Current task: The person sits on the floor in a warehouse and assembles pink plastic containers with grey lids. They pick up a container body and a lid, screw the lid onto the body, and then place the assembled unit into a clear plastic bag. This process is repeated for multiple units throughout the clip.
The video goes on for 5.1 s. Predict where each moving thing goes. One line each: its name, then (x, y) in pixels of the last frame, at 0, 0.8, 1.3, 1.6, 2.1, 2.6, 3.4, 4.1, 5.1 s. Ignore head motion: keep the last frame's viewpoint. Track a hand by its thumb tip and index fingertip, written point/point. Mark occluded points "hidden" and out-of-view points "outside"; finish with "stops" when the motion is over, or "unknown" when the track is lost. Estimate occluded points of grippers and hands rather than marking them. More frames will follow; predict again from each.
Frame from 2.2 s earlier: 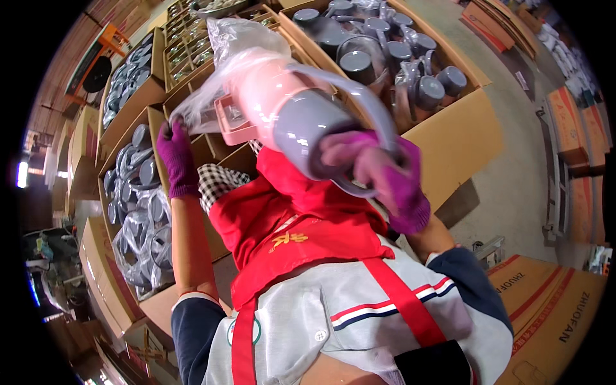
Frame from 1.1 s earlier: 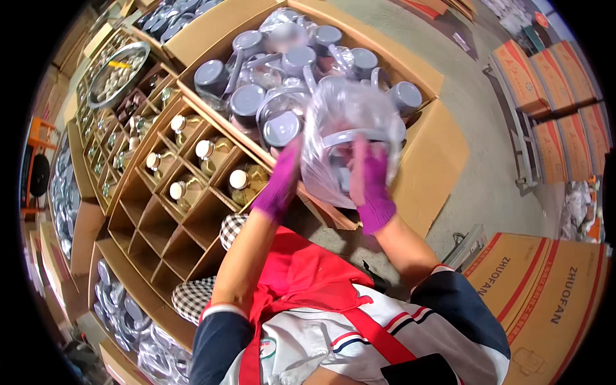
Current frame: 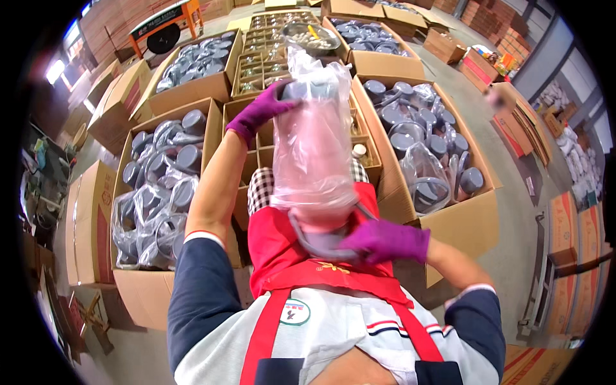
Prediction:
pink thermos body with grey handle: (316, 164) (308, 172) (290, 163) (290, 164) (298, 157) (298, 157) (312, 185) (297, 165) (298, 188)
round grey screw lid: (310, 91) (296, 105) (294, 101) (280, 115) (260, 123) (260, 123) (260, 123) (262, 74) (293, 108)
clear plastic bag: (311, 135) (264, 200) (245, 209) stops
silver glass flask liner: (342, 129) (342, 129) (342, 129) (342, 129) (340, 139) (314, 49) (309, 155) (291, 141) hidden
left hand: (296, 92)/(300, 82) (285, 222)/(291, 207) (248, 118)/(276, 86) (235, 94)/(244, 91) (229, 128)/(230, 127) (281, 59)/(316, 68) (272, 105)/(274, 89) (251, 74)/(251, 68) (284, 136)/(281, 87)
right hand: (354, 262)/(329, 244) (313, 88)/(306, 88) (323, 79)/(298, 102) (313, 83)/(290, 91) (332, 134)/(333, 123) (324, 64)/(321, 41) (316, 88)/(297, 97) (261, 87)/(267, 62) (338, 79)/(296, 84)

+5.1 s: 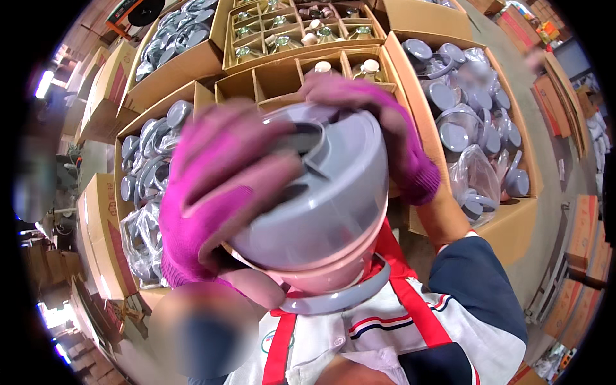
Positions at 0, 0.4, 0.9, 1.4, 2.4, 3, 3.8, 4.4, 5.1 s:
pink thermos body with grey handle: (325, 262) (331, 263) (314, 263) (324, 257) (320, 256) (355, 295) (319, 337) (338, 277) (332, 229)
round grey screw lid: (313, 178) (312, 173) (268, 193) (289, 182) (291, 179) (387, 240) (446, 368) (377, 195) (309, 109)
clear plastic bag: (260, 255) (260, 255) (260, 255) (260, 255) (260, 255) (260, 255) (260, 255) (257, 45) (279, 147)
left hand: (301, 299)/(280, 144) (309, 281)/(280, 170) (144, 193)/(226, 98) (263, 219)/(245, 122) (240, 193)/(239, 136) (360, 270)/(391, 207) outside (254, 83)/(262, 47) (287, 258)/(277, 244)
right hand: (415, 115)/(315, 91) (389, 96)/(314, 98) (353, 198)/(314, 136) (400, 82)/(303, 83) (385, 65)/(284, 94) (368, 165)/(349, 144) (491, 286)/(460, 297) (322, 41)/(290, 68) (374, 277)/(362, 250)

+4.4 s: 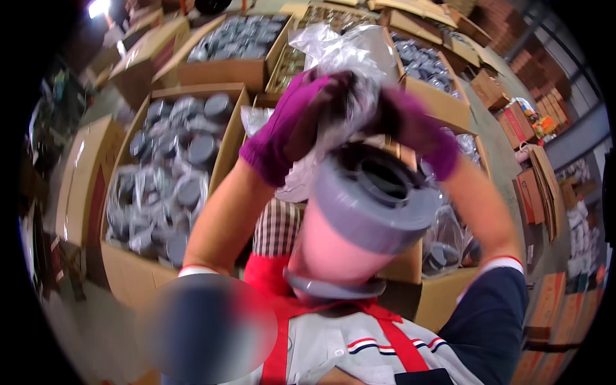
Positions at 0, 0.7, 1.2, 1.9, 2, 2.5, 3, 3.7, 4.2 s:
pink thermos body with grey handle: (339, 246) (335, 220) (444, 284) (477, 252) (464, 249) stops
round grey screw lid: (377, 193) (329, 145) hidden hidden hidden hidden hidden hidden hidden
clear plastic bag: (337, 82) (299, 163) (335, 142) (479, 263) (465, 256) (471, 238) stops
pink thermos body with grey handle: (470, 252) (470, 252) (470, 252) (470, 252) (470, 252) (478, 254) (514, 225) (327, 237) (325, 203)
round grey screw lid: hidden hidden hidden hidden hidden hidden hidden (325, 166) (312, 131)
left hand: (335, 100)/(347, 84) (269, 261)/(267, 243) (288, 165)/(292, 161) (454, 245)/(459, 230) (448, 233)/(455, 223) (333, 198)/(333, 195) (387, 150)/(384, 140) (281, 142)/(320, 129) (295, 129)/(292, 96)
right hand: (374, 95)/(352, 103) (353, 278)/(346, 256) (424, 295)/(406, 298) (522, 252)/(511, 246) (486, 243)/(477, 243) (474, 234)/(488, 236) (517, 304)/(534, 282) (382, 142)/(322, 129) (363, 101)/(316, 113)

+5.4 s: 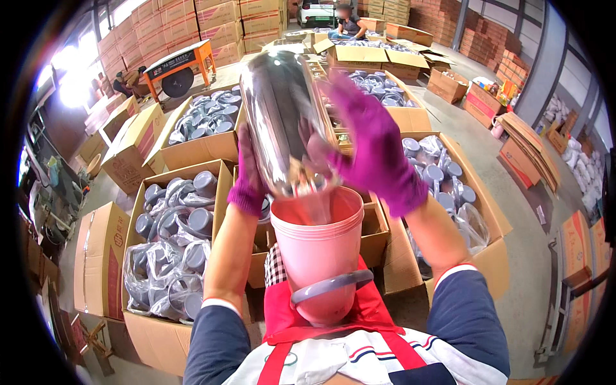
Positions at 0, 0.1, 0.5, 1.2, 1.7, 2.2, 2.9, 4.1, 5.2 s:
pink thermos body with grey handle: (321, 255) (321, 255) (309, 251) (318, 254) (317, 284) (315, 277) (309, 272) (303, 278) (301, 263)
round grey screw lid: (264, 209) (265, 200) (268, 175) (272, 150) (310, 207) (307, 206) (302, 206) (284, 220) (303, 199)
silver glass flask liner: (287, 125) (308, 142) (319, 216) (314, 227) hidden hidden hidden hidden hidden
left hand: (240, 121)/(282, 114) (263, 130)/(275, 114) (300, 214)/(312, 185) (272, 156)/(261, 141) (305, 236)/(301, 193) (316, 243)/(297, 187) (316, 235)/(292, 183) (217, 209)/(260, 208) (262, 199)/(277, 175)
right hand: (312, 138)/(321, 82) (343, 112)/(339, 89) (331, 147)/(298, 159) (282, 167)/(281, 145) (336, 148)/(289, 178) (345, 191)/(318, 176) (344, 179)/(311, 186) (345, 173)/(316, 196) (335, 158)/(304, 169)

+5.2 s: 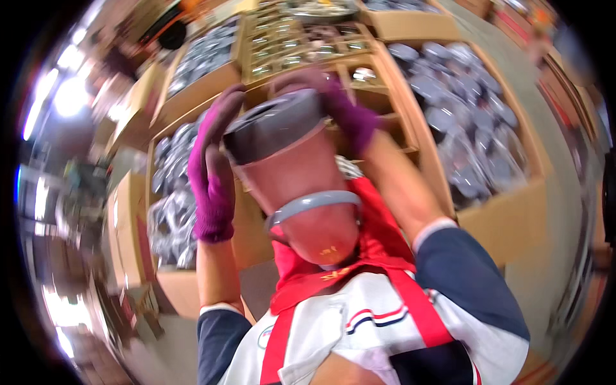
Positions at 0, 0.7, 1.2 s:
pink thermos body with grey handle: (304, 197) (306, 192) (288, 199)
round grey screw lid: (273, 125) (282, 123) (257, 131)
left hand: (217, 141)/(238, 104) (244, 116)/(256, 109) (234, 94)/(245, 90)
right hand: (313, 64)/(280, 87) (310, 96)/(297, 98) (471, 94)/(472, 97)

